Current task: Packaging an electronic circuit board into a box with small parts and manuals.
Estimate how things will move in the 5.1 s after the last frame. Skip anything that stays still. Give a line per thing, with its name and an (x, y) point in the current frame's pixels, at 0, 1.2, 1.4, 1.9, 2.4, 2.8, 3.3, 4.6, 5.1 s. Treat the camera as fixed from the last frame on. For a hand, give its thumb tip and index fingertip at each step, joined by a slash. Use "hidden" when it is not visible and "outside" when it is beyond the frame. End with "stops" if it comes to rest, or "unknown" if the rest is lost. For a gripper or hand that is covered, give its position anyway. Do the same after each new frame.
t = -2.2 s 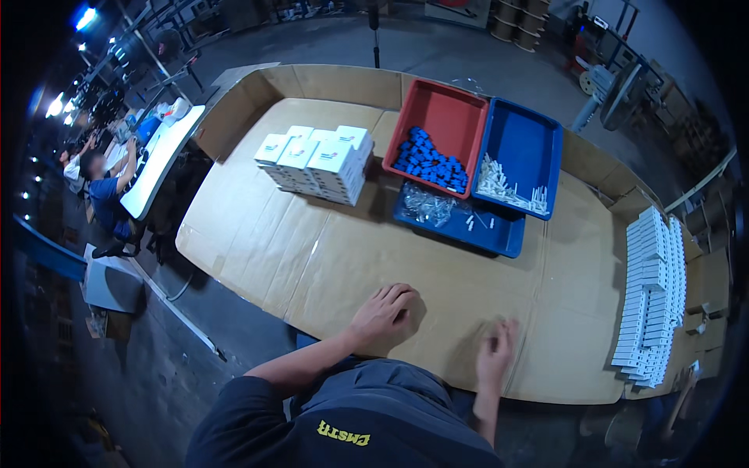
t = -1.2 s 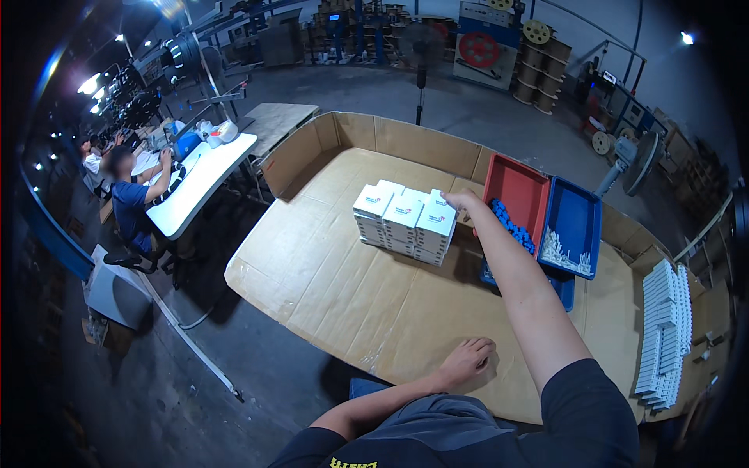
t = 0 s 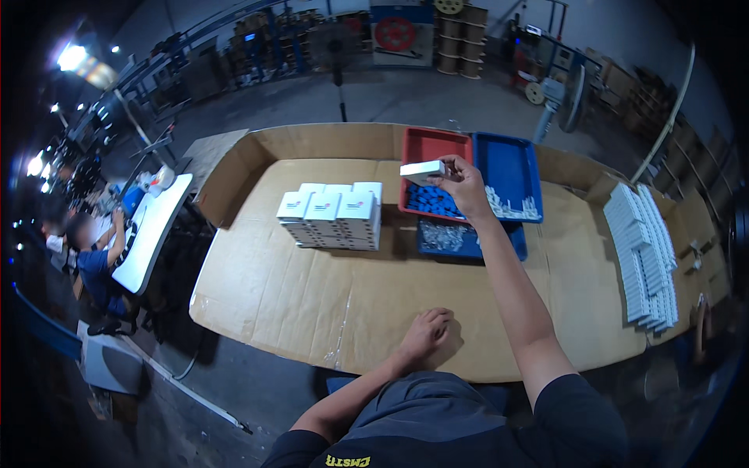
white plastic box base with inner fittings: (423, 172) (465, 318) (460, 320) (454, 326) (455, 326) (455, 325) (451, 314) (445, 309) (428, 308)
white square box cover: (421, 167) (472, 316) (467, 318) (460, 323) (460, 323) (461, 320) (460, 308) (472, 302) (474, 300)
left hand: (448, 332)/(451, 319) (460, 314)/(477, 321) (453, 317)/(470, 325) (450, 324)/(465, 331) (449, 324)/(465, 334) (449, 322)/(464, 330) (444, 312)/(454, 312) (436, 324)/(437, 299) (426, 306)/(418, 293)
right hand: (431, 179)/(435, 166) (462, 337)/(471, 306) (459, 340)/(466, 309) (457, 343)/(460, 315) (459, 342)/(460, 315) (460, 341)/(459, 315) (460, 331)/(460, 299) (463, 334)/(459, 310) (472, 308)/(473, 303)

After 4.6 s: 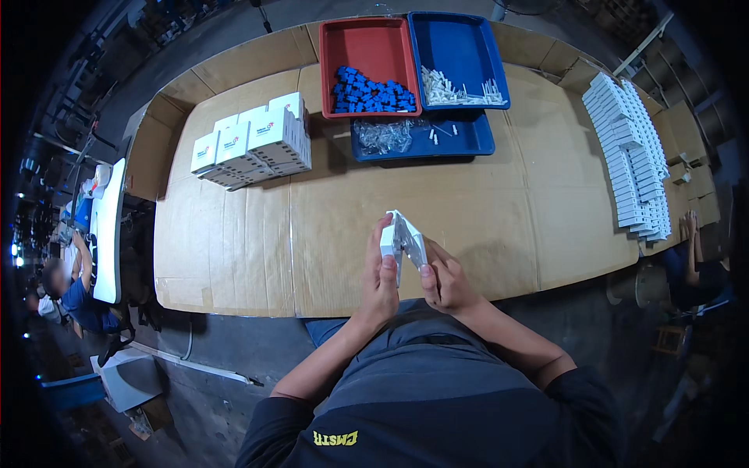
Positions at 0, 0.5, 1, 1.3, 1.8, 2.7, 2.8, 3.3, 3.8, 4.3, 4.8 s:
white plastic box base with inner fittings: (391, 239) (380, 230) (376, 241) (375, 226) (369, 252) (386, 214) stops
white square box cover: (413, 241) (432, 220) (442, 218) (441, 229) (452, 236) (446, 206) stops
small clear plastic bag: hidden hidden hidden hidden hidden (377, 132) (384, 132) (412, 217) (392, 217) (378, 218) (369, 222)
left hand: (385, 256)/(386, 220) (378, 226)/(368, 211) (385, 273)/(384, 247) (393, 267)/(386, 238) (384, 302)/(377, 270) (400, 255)/(387, 222) (398, 254)/(385, 223) (399, 212)/(408, 221) (380, 212)/(392, 223) (357, 213)/(372, 223) (348, 214)/(362, 217)
right hand: (423, 263)/(414, 232) (435, 219)/(437, 212) (442, 239)/(436, 225) (446, 247)/(443, 229) (447, 275)/(455, 246) (374, 132)/(377, 126) (385, 126)/(386, 122) (426, 214)/(421, 213) (409, 221)/(405, 220) (391, 229)/(389, 237) (385, 231)/(387, 235)

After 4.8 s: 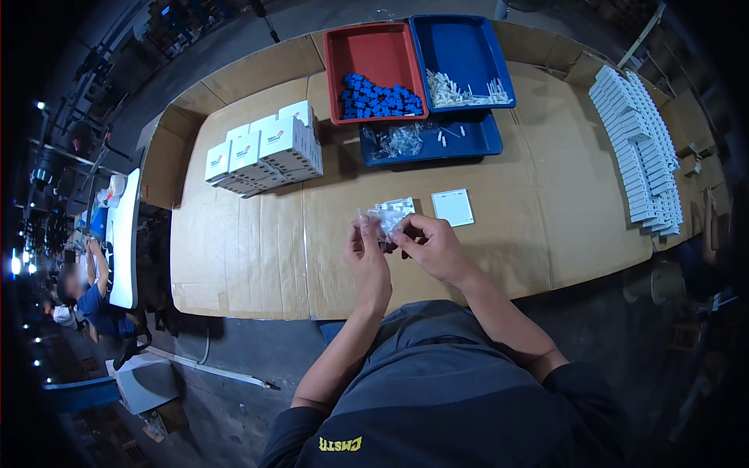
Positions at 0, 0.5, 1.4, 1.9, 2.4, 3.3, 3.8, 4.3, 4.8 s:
small clear plastic bag: (379, 225) (358, 223) (380, 228) (400, 234) (390, 222) (417, 229) (416, 216) (422, 220) (419, 222)
left hand: (358, 218)/(372, 220) (352, 209)/(358, 216) (358, 214)/(365, 219) (379, 218)/(392, 219) (365, 205)/(372, 210) (417, 238)/(414, 231) (421, 236)/(416, 233) (400, 218)/(414, 218) (423, 242)/(411, 198)
right hand: (395, 233)/(397, 237) (422, 235)/(421, 242) (396, 228)/(395, 231) (420, 228)/(424, 230) (413, 240)/(414, 238) (424, 226)/(424, 232) (431, 217)/(432, 214) (429, 217)/(428, 209) (432, 222)/(430, 216)

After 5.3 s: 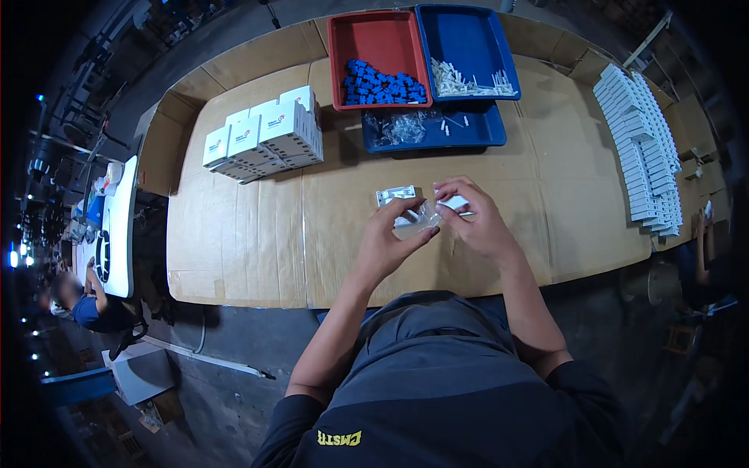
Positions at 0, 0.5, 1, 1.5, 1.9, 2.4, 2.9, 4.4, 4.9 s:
small clear plastic bag: (418, 220) (433, 228) (424, 236) (416, 252) stops
small metal screw: hidden hidden hidden hidden hidden (475, 69) (425, 222) hidden hidden
left hand: (432, 235)/(422, 202) (432, 221)/(445, 223) (417, 217)/(438, 232) (408, 229)/(435, 255) (408, 227)/(434, 253) (408, 229)/(437, 252) (407, 225)/(436, 242) stops
right hand: (440, 207)/(438, 196) (439, 209)/(416, 205) (430, 208)/(415, 209) (480, 81)/(476, 79) (474, 87)/(471, 85) (477, 73)/(476, 72) (431, 222)/(428, 217) (425, 212)/(417, 212) (482, 93)/(479, 91)

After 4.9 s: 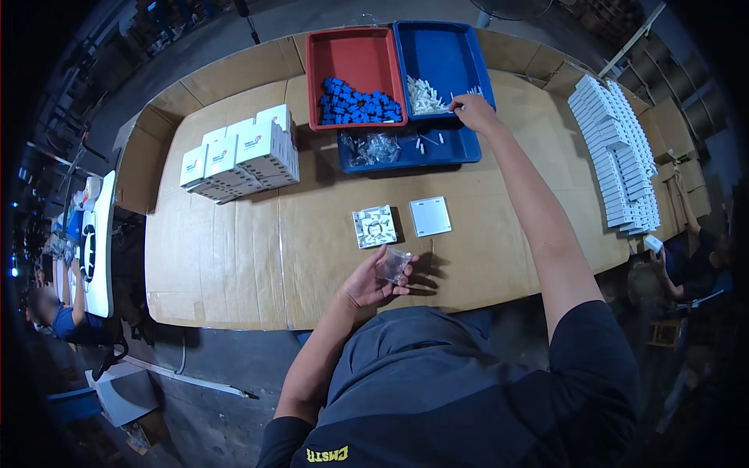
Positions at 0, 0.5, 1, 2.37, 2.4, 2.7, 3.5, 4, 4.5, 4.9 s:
white plastic wall plug: hidden hidden (457, 88) hidden hidden hidden (393, 281) stops
right hand: (457, 109)/(454, 107) (441, 108)/(443, 104) (460, 87)/(459, 87) (394, 254)/(390, 262) (392, 256)/(387, 265) (388, 250)/(390, 257) (400, 225)/(397, 227) (458, 98)/(455, 95) (452, 106)/(454, 104) (452, 99)/(455, 96)

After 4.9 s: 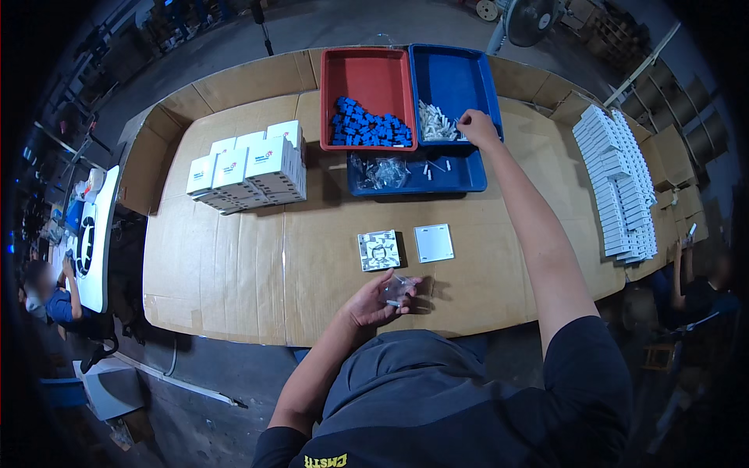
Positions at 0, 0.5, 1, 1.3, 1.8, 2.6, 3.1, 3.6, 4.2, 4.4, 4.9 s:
small metal screw: (458, 123) (466, 97) (413, 262) (404, 284) hidden hidden hidden hidden hidden hidden hidden
white plastic wall plug: hidden hidden hidden hidden hidden hidden hidden hidden (467, 135) (478, 130) (465, 168)
left hand: (390, 268)/(419, 279) (388, 271)/(417, 281) (390, 267)/(418, 281) (392, 276)/(411, 287) (392, 274)/(410, 286) (391, 281)/(408, 284) (396, 290)/(412, 283) (386, 269)/(411, 287) stops
right hand: (459, 126)/(462, 122) (465, 100)/(464, 96) (419, 257)/(417, 254) (412, 289)/(403, 287) (405, 291)/(401, 295) (389, 291)/(394, 295) (392, 292)/(390, 292) (394, 278)/(395, 282) (470, 133)/(471, 131) (475, 128)/(477, 128) (470, 168)/(463, 162)

